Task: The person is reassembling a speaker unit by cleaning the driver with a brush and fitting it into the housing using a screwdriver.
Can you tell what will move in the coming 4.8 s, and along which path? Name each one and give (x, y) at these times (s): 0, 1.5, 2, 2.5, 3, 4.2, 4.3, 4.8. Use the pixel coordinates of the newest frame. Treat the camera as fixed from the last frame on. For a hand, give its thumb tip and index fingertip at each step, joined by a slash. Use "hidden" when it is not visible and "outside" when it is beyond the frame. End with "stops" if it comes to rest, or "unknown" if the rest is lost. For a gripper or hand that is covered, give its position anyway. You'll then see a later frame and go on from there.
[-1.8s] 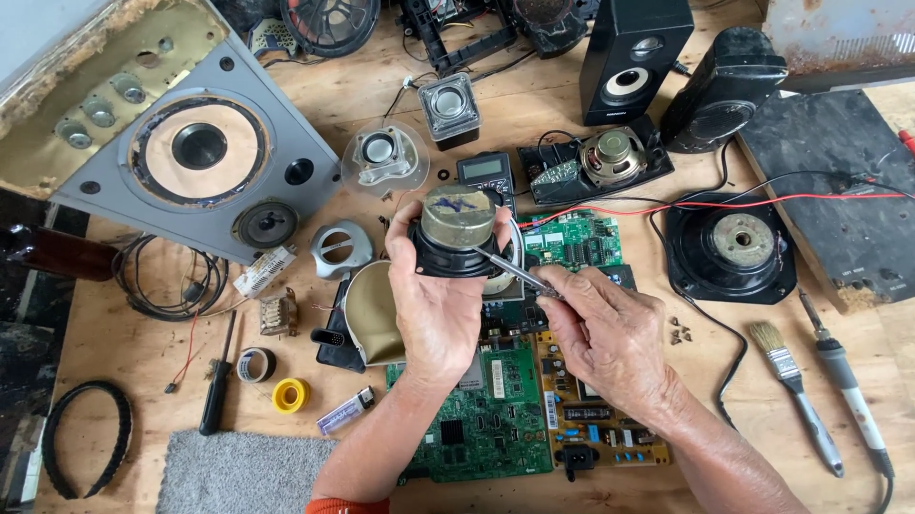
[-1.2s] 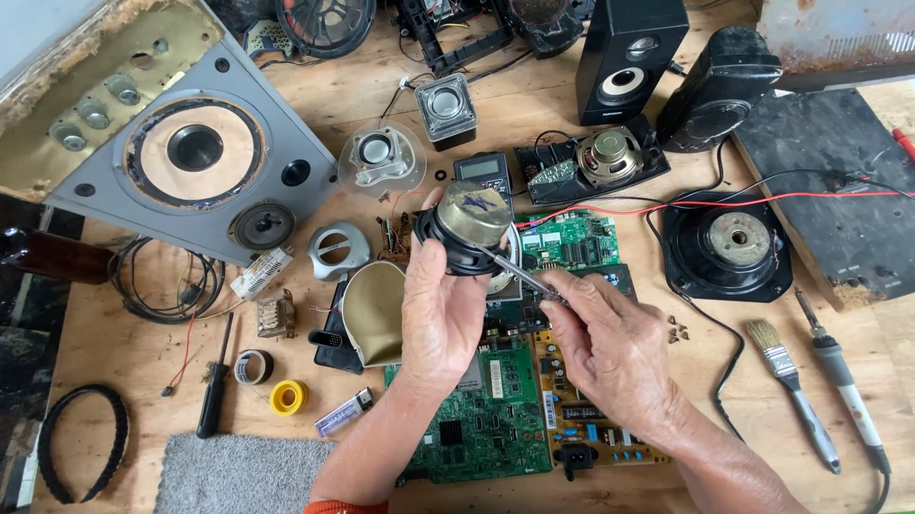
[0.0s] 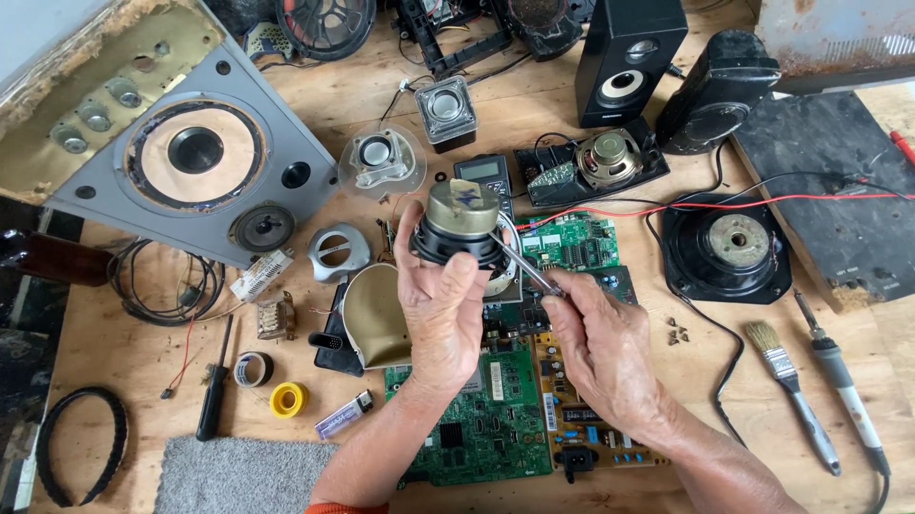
left hand: (467, 264)/(416, 206) (428, 247)/(429, 200) (432, 247)/(429, 208) (437, 252)/(428, 207) (461, 256)/(440, 204) (471, 264)/(430, 217) (462, 262)/(433, 216) (488, 267)/(428, 222)

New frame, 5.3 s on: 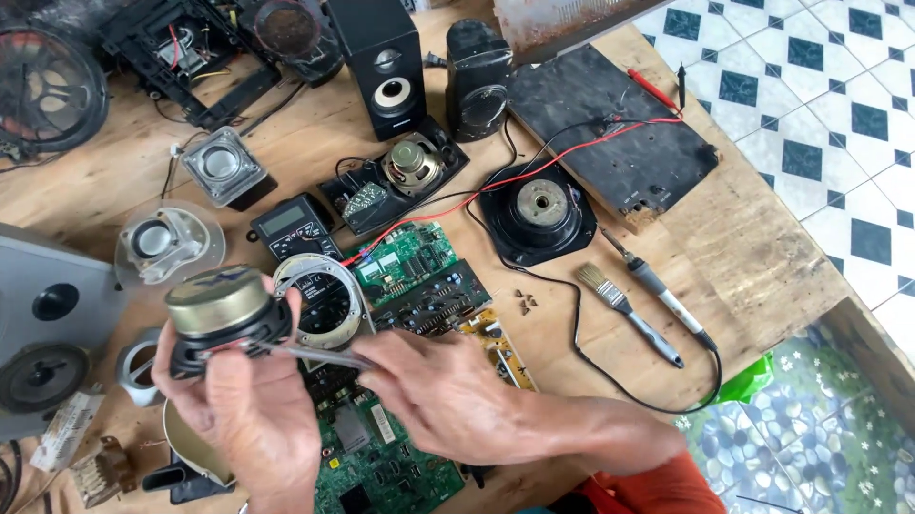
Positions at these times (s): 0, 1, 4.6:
small round speaker driver with brass-coloured magnet: (224, 317) (153, 473) (277, 323)
left hand: (232, 354)/(179, 325) (143, 508)/(134, 415) (258, 343)/(268, 366)
right hand: (370, 371)/(358, 352) (597, 299)/(586, 295) (414, 284)/(437, 297)

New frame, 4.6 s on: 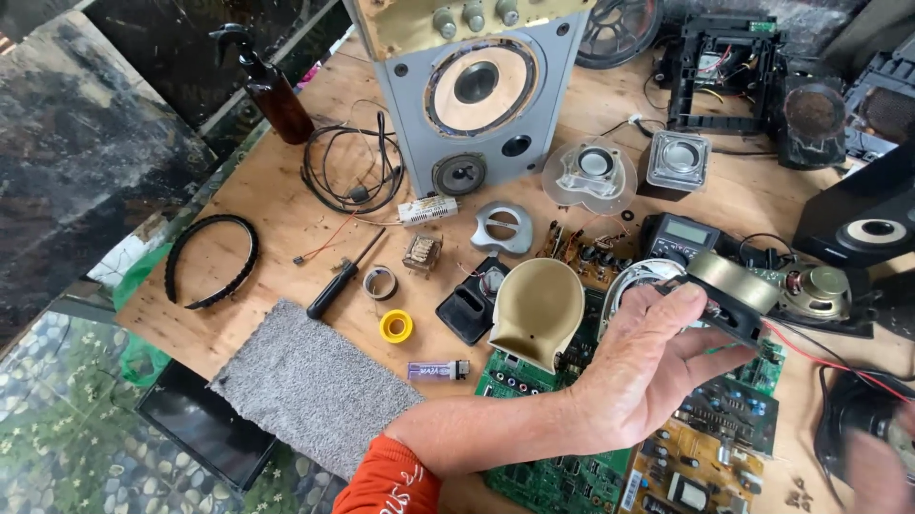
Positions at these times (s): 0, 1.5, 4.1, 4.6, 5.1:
small round speaker driver with brass-coloured magnet: (726, 297) (704, 275) stops
left hand: (695, 294)/(663, 311) (658, 268)/(707, 275) (657, 271)/(654, 293) (662, 272)/(659, 293) (661, 268)/(673, 289)
right hand: (829, 380)/(856, 412) (826, 389)/(883, 322) outside unknown

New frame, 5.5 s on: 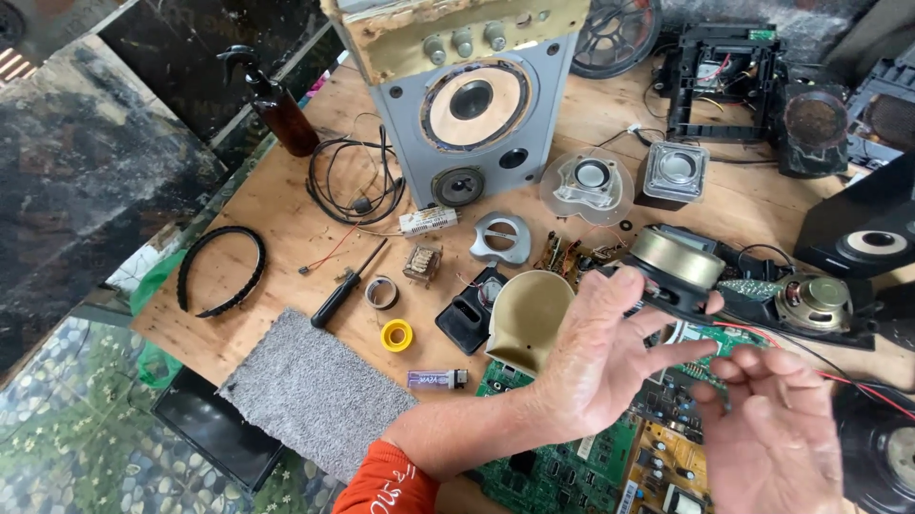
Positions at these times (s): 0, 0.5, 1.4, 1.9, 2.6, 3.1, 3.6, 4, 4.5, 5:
small round speaker driver with brass-coloured magnet: (672, 273) (669, 270) (671, 269) (676, 275) (683, 282) (685, 289) (699, 294) (712, 304) (716, 312) (748, 344)
left hand: (636, 275)/(647, 299) (637, 279)/(614, 312) (639, 278)/(629, 306) (644, 284)/(618, 314) (648, 285)/(638, 315) (655, 291)/(658, 312) (657, 293)/(712, 282) (666, 292)/(718, 293) (666, 294)/(723, 306) (686, 314)/(766, 345)
right hand: (757, 409)/(776, 361) (744, 405)/(761, 358) (751, 403)/(769, 363) (752, 407)/(768, 366) (750, 413)/(767, 370) (754, 423)/(772, 378) (764, 427)/(790, 379) (772, 398)/(792, 377) (767, 368)/(780, 368) (805, 409)/(807, 404)

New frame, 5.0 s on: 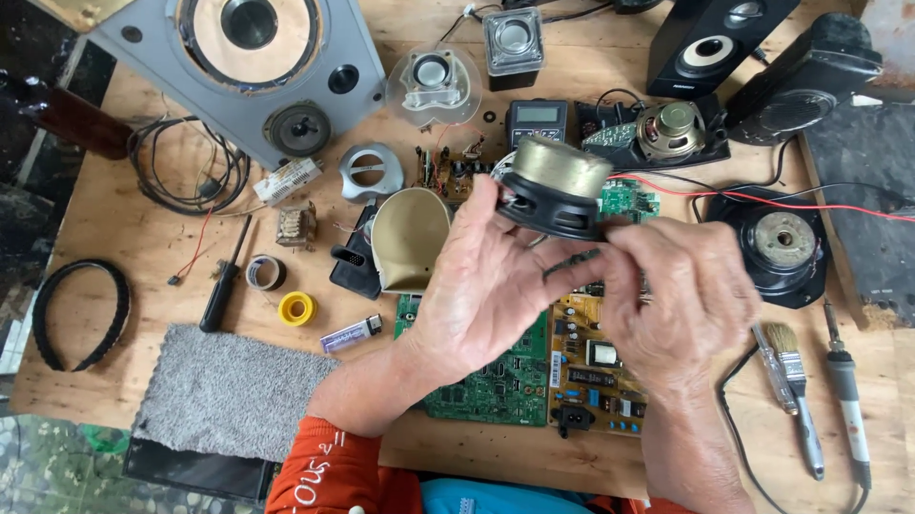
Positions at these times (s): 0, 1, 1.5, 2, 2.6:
small round speaker driver with brass-coloured magnet: (553, 190) (584, 256) (615, 250) (593, 209) (648, 213)
left hand: (485, 180)/(574, 185) (435, 301)/(430, 246) (468, 287)/(458, 239) (448, 219)/(472, 189) (394, 230)/(403, 190)
right hand: (613, 233)/(620, 228) (616, 227)/(632, 230) (663, 229)/(664, 235) (632, 173)/(642, 188) (703, 185)/(704, 196)

